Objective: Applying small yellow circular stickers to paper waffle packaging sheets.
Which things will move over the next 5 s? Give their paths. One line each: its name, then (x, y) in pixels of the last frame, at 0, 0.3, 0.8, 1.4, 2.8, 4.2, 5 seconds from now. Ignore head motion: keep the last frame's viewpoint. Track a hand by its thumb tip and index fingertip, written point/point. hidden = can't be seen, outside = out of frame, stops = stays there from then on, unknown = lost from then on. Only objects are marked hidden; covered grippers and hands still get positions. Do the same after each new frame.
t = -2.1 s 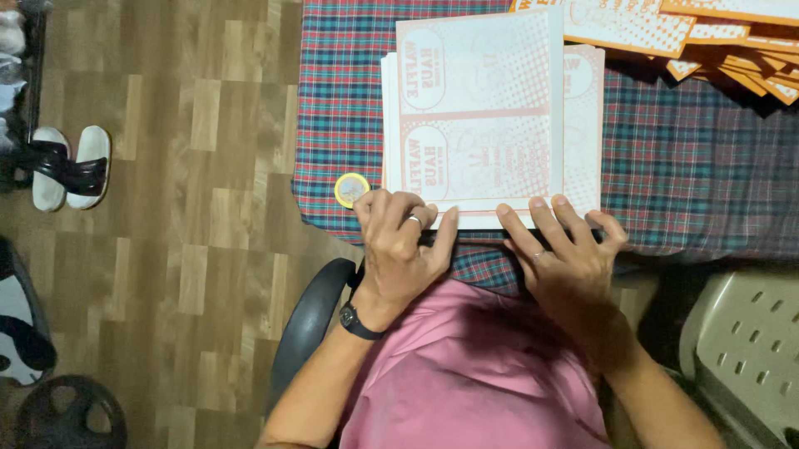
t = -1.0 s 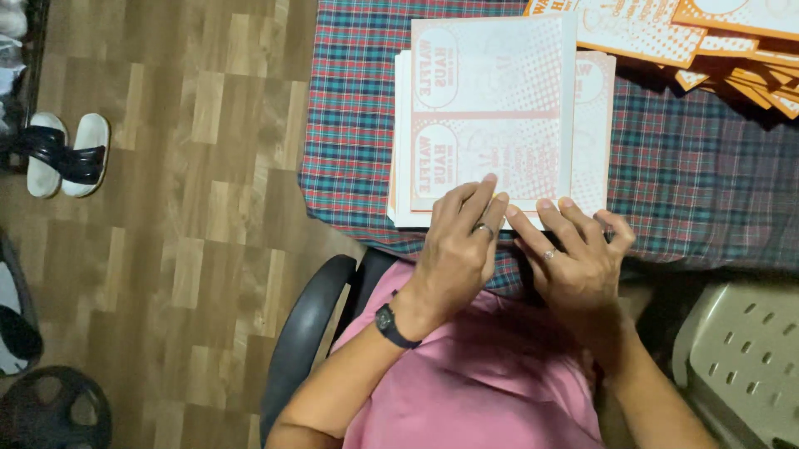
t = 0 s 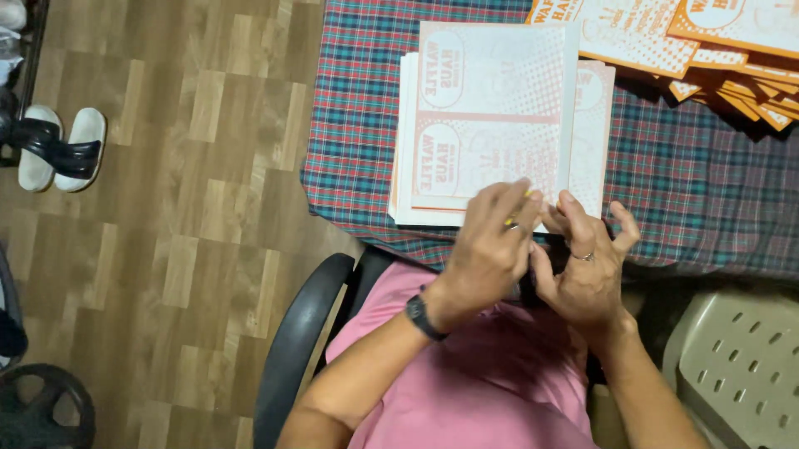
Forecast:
small round yellow cap: (527, 196) (397, 197) (525, 197) (541, 205) (664, 206) (676, 206) (676, 206)
orange and white waffle packaging sheet: (496, 118) (497, 117) (499, 115) (496, 116) (485, 142) (498, 261) (497, 259)
left hand: (538, 220)/(541, 196) (416, 210)/(412, 200) (530, 215)/(536, 196) (540, 231)/(540, 198) (503, 231)/(491, 215) (551, 241)/(555, 216) (518, 220)/(515, 208)
right hand: (532, 239)/(566, 194) (533, 238)/(560, 194) (524, 240)/(565, 191) (525, 260)/(532, 205) (655, 203)/(662, 200) (556, 263)/(551, 246) (560, 277)/(566, 281)

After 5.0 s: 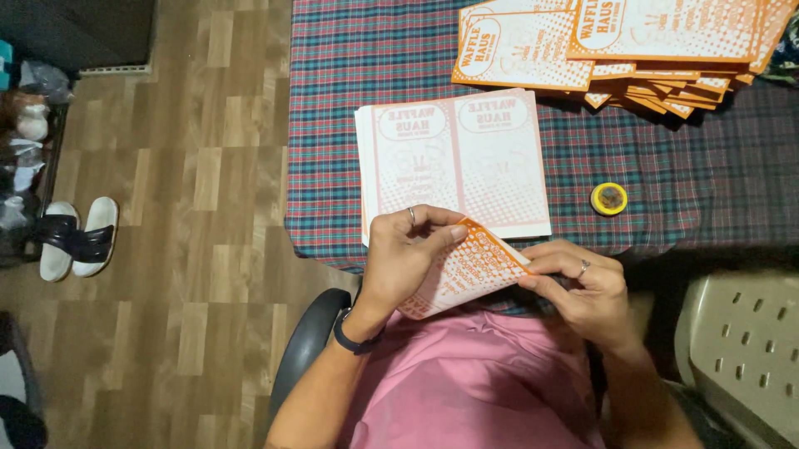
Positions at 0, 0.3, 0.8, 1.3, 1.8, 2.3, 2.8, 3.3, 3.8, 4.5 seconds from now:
orange and white waffle packaging sheet: (459, 268) (465, 269) (463, 270) (464, 271) (463, 266) (465, 270) (500, 283) (503, 272) (474, 181) (453, 182)
left hand: (470, 231)/(467, 221) (472, 235)/(470, 225) (471, 236)/(466, 225) (471, 236)/(467, 226) (463, 230)/(460, 225) (466, 232)/(466, 228) (492, 277)/(501, 248) (439, 262)/(438, 245) (395, 214)/(415, 201) (405, 221)/(408, 220)
right hand: (517, 276)/(523, 278) (520, 273)/(524, 276) (519, 275)/(524, 279) (519, 274)/(522, 278) (521, 273)/(525, 247) (520, 267)/(519, 245) (529, 256)/(534, 255) (587, 231)/(596, 230) (575, 203)/(579, 199) (513, 222)/(514, 218)

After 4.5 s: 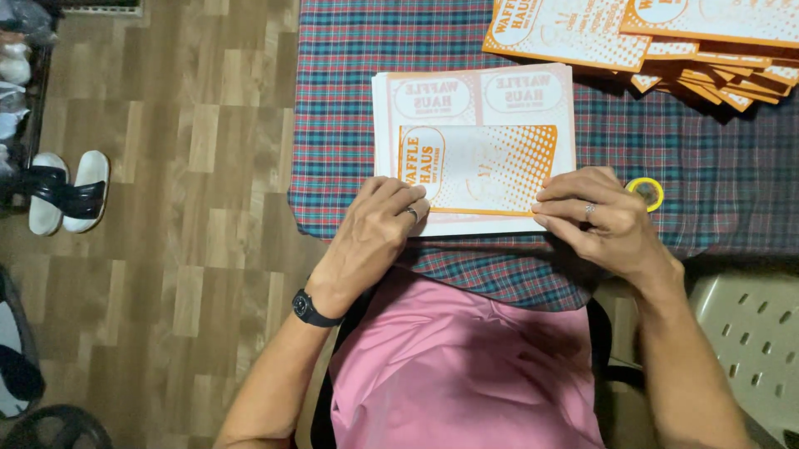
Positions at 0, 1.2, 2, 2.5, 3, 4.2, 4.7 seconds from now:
small round yellow cap: (644, 195) (644, 195) (632, 189) (589, 172) (544, 93) (424, 123) (423, 151)
orange and white waffle packaging sheet: (477, 168) (473, 170) (479, 167) (472, 166) (467, 160) (450, 162) (452, 168)
left hand: (421, 208)/(425, 208) (492, 264)/(469, 209) (508, 286)/(527, 210) (509, 284)/(536, 209) (485, 244)/(533, 210) (494, 241)/(536, 206) (493, 247)/(535, 210)
right hand: (537, 217)/(539, 213) (536, 228)/(537, 222) (630, 184)/(626, 178) (580, 179)/(595, 163) (540, 100)/(548, 82) (424, 139)/(426, 118) (427, 171)/(426, 151)

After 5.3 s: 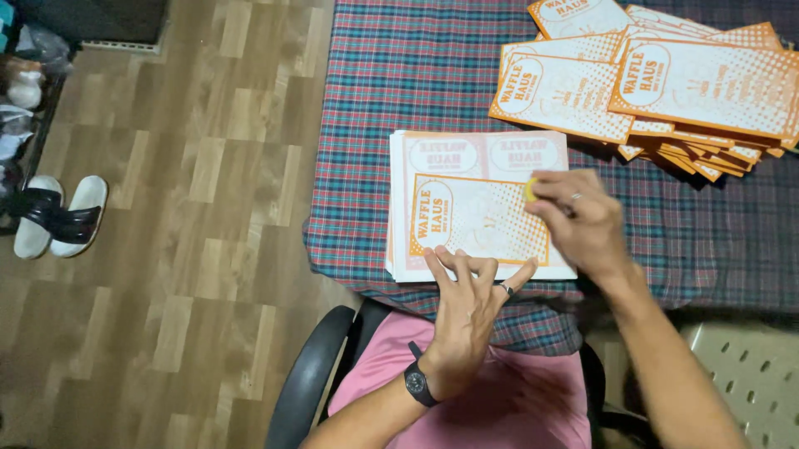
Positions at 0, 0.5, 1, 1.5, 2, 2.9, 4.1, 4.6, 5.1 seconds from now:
small round yellow cap: (532, 191) (626, 205) stops
orange and white waffle packaging sheet: (481, 220) (503, 234) (590, 249) (702, 99) (646, 116) stops
orange and white waffle packaging sheet: (484, 161) (484, 161) (484, 161) (484, 161) (484, 161) (505, 212) (514, 212) (504, 216) (531, 236)
left hand: (490, 296)/(537, 262) (486, 295)/(538, 263) (499, 297)/(472, 252) (488, 282)/(479, 241) (496, 285)/(477, 239) (502, 279)/(481, 240) (491, 255)/(478, 232) (506, 290)/(479, 247) (433, 208)/(429, 211)
right hand: (527, 203)/(534, 191) (533, 280)/(525, 242) (642, 237)/(614, 242) (740, 101)/outside (554, 269)/(544, 235) (545, 258)/(543, 239) (578, 219)/(584, 190) (530, 205)/(533, 195) (581, 220)/(588, 203)

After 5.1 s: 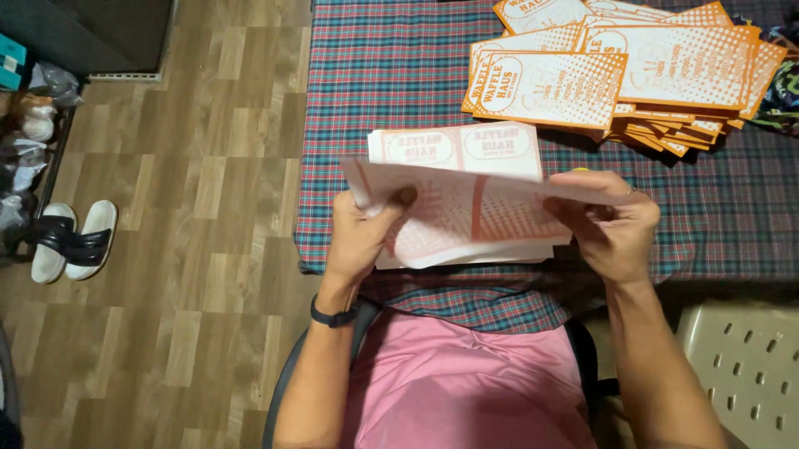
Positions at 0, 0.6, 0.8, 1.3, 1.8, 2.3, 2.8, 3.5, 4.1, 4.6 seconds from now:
orange and white waffle packaging sheet: (479, 203) (485, 188) (483, 192) (481, 185) (481, 176) (473, 164) (469, 168) (466, 180) (463, 182) (470, 182)
left hand: (410, 197)/(407, 200) (429, 211)/(423, 199) (433, 204)/(425, 192) (436, 199)/(429, 187) (423, 199)/(422, 195) (417, 204)/(415, 210) (468, 246)/(460, 235) (453, 242)/(449, 246) (442, 251)/(444, 249) (406, 250)/(398, 251)
right hand: (553, 200)/(559, 183) (524, 208)/(548, 192) (523, 196)/(543, 194) (507, 193)/(542, 214) (533, 212)/(541, 200) (540, 212)/(546, 203) (543, 216)/(545, 207) (502, 233)/(505, 227) (478, 246)/(477, 248) (482, 247)/(478, 249)

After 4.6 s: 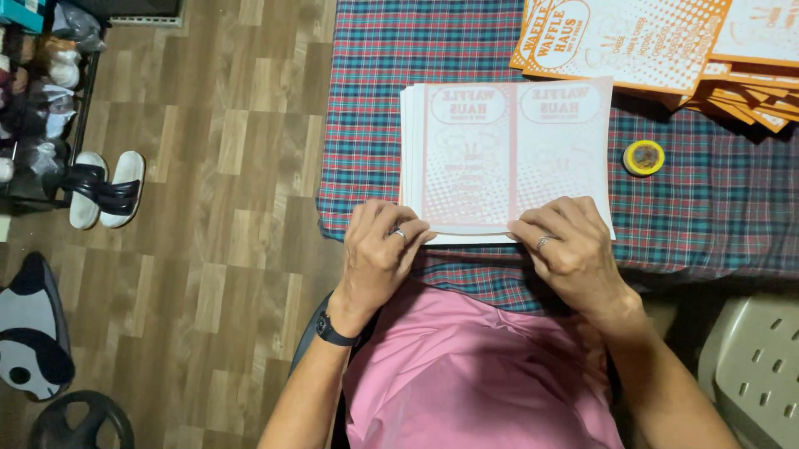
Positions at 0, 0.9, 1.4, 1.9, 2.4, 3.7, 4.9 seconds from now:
left hand: (434, 228)/(425, 228) (426, 235)/(423, 232) (426, 218)/(415, 227) (424, 217)/(413, 225) (425, 216)/(415, 225) (447, 235)/(448, 230) (493, 282)/(513, 213)
right hand: (518, 228)/(513, 231) (514, 225)/(512, 229) (514, 223)/(514, 219) (517, 222)/(515, 211) (516, 221)/(515, 208) (518, 224)/(515, 211) (530, 222)/(539, 211)

